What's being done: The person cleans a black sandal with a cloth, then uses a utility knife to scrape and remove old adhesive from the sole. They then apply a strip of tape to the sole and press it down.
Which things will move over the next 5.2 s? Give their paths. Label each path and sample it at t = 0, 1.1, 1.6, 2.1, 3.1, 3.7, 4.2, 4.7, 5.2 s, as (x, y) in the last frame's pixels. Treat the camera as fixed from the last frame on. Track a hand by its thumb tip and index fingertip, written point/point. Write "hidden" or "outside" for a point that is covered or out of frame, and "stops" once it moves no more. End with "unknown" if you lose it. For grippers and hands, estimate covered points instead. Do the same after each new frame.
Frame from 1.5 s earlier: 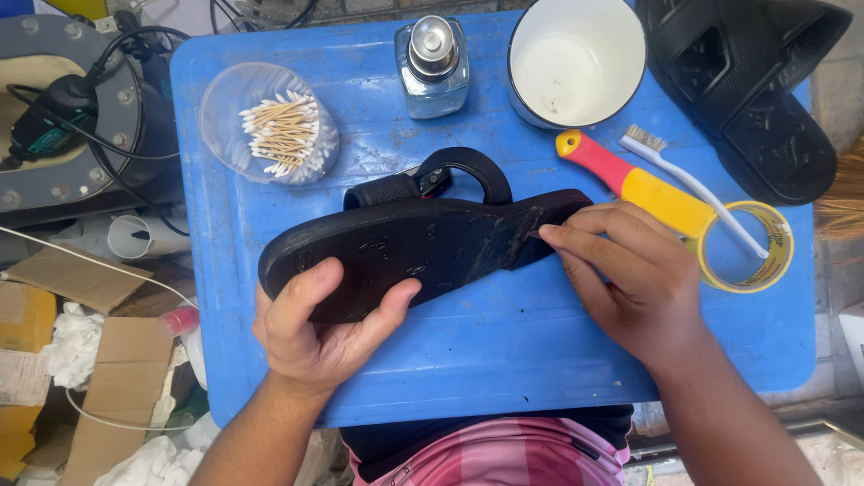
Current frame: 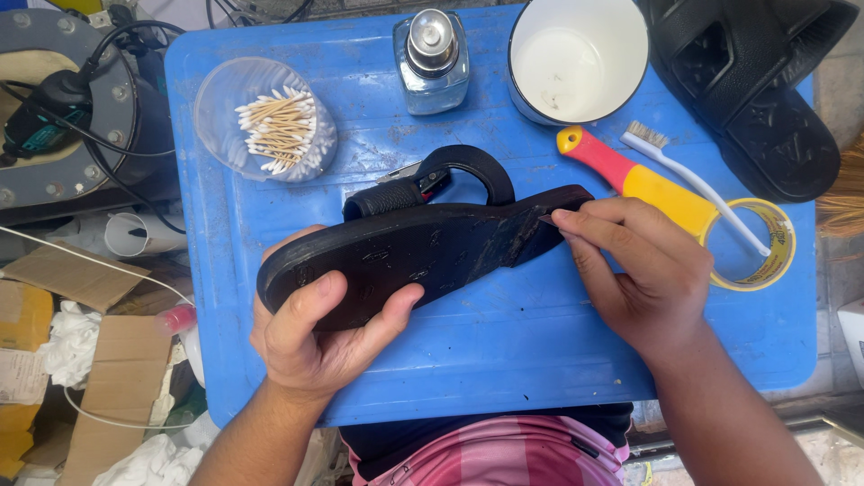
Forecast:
black sandal with gold lettering on the sole: (421, 250) (411, 273) (411, 312) (403, 317) (426, 328) (436, 323) (474, 314) stops
thin strip of tape: (547, 219) (564, 241) (516, 282) (522, 279) (499, 264) (494, 259) (494, 226) (483, 238) (484, 241)
left hand: (416, 290)/(335, 272) (379, 298)/(283, 230) (384, 347)/(285, 298) (385, 340)/(324, 287) (463, 272)/(466, 244) (462, 244)/(459, 241) (459, 226)/(457, 226) (443, 235)/(442, 233) (445, 236)/(444, 236)
right hand: (563, 229)/(564, 214) (571, 250)/(579, 237) (532, 294)/(535, 277) (543, 286)/(541, 268) (512, 287)/(510, 261) (526, 287)/(520, 260) (536, 237)/(533, 218) (531, 254)/(519, 239) (533, 257)/(518, 241)

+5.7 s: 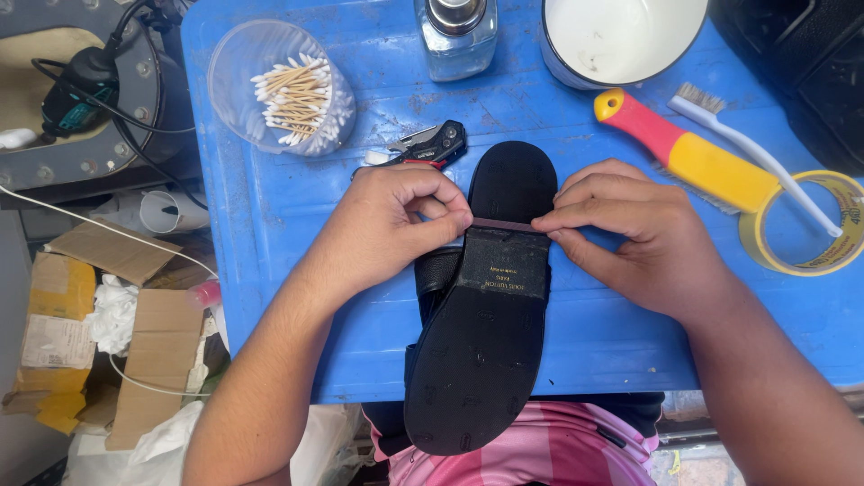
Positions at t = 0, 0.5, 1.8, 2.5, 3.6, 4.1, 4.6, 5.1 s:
left hand: (462, 220)/(459, 218) (459, 223)/(457, 216) (482, 271)/(473, 217) (482, 274)/(486, 214) (482, 268)/(482, 216) (481, 267)/(481, 222) (481, 267)/(476, 227) (481, 266)/(474, 229)
right hand: (555, 244)/(539, 223) (552, 247)/(534, 226) (555, 245)/(533, 225) (552, 243)/(531, 222) (553, 246)/(524, 225) stops

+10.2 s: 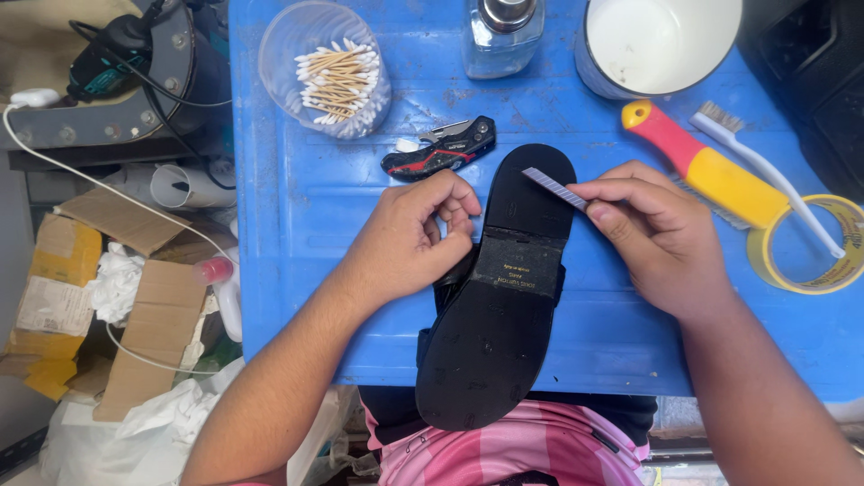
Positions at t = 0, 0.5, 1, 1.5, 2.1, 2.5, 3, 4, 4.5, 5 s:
black sandal with gold lettering on the sole: (502, 288) (502, 288) (502, 288) (502, 288) (489, 324) (488, 315) (501, 280) stops
thin strip of tape: (555, 188) (549, 191) (550, 191) (587, 173) (584, 193) (570, 195) (530, 207) (519, 211) stops
left hand: (480, 238)/(470, 213) (481, 241)/(474, 222) (488, 243)/(475, 222) (470, 268)/(437, 242) (498, 255)/(487, 268) (494, 254)/(469, 257) (500, 265)/(484, 230) (496, 201)/(506, 187) stops
right hand: (591, 210)/(574, 193) (587, 215)/(572, 200) (591, 214)/(571, 200) (615, 200)/(607, 197) (609, 211)/(600, 212) (599, 212)/(594, 212) (561, 229)/(562, 208) (546, 233)/(542, 212) stops

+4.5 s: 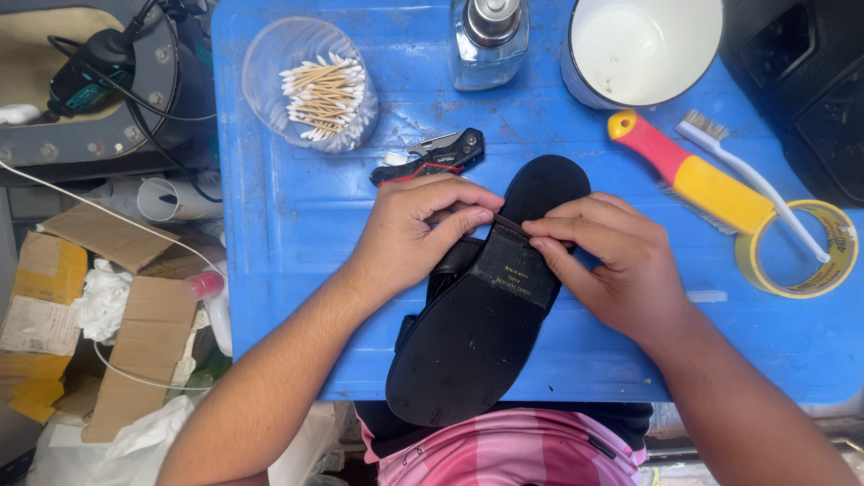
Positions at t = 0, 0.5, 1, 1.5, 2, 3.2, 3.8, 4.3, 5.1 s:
thin strip of tape: (509, 224) (508, 224) (508, 225) (506, 224) (507, 224) (510, 224) (529, 196) (536, 192) (573, 174)
left hand: (486, 215)/(494, 201) (486, 217)/(495, 203) (484, 217)/(494, 205) (482, 218)/(491, 205) (484, 219)/(492, 207) (473, 214)/(487, 193) (498, 229)/(485, 222) (492, 225)/(475, 220) (500, 220)/(485, 210)
right hand: (535, 247)/(531, 227) (535, 249)/(528, 227) (536, 246)/(527, 227) (535, 246)/(525, 225) (540, 245)/(529, 226) (543, 242)/(532, 223) (562, 222)/(551, 196) (567, 213)/(554, 190) (598, 200)/(590, 187)

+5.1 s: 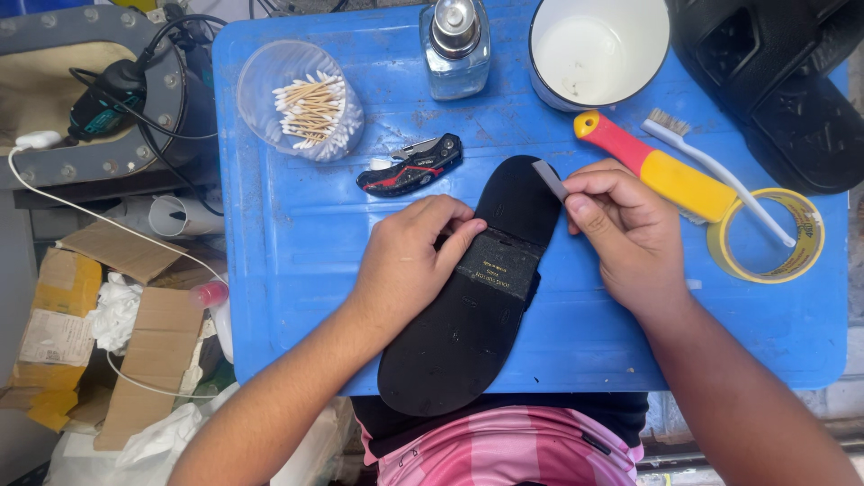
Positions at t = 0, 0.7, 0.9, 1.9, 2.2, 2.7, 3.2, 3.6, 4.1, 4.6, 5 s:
thin strip of tape: (549, 180) (525, 237) (529, 234) stops
left hand: (481, 224)/(466, 215) (490, 233)/(504, 211) (504, 230)/(516, 221) (502, 242)/(517, 231) (501, 241)/(517, 228) (499, 242)/(519, 230) (499, 241)/(516, 227) (499, 241)/(517, 230) (498, 242)/(512, 231) (495, 261)/(509, 235) (499, 264)/(527, 230)
right hand: (574, 203)/(565, 191) (561, 242)/(554, 232) (560, 240)/(553, 229) (562, 245)/(552, 234) (563, 243)/(554, 234) (564, 245)/(553, 233) (567, 247)/(551, 232) stops

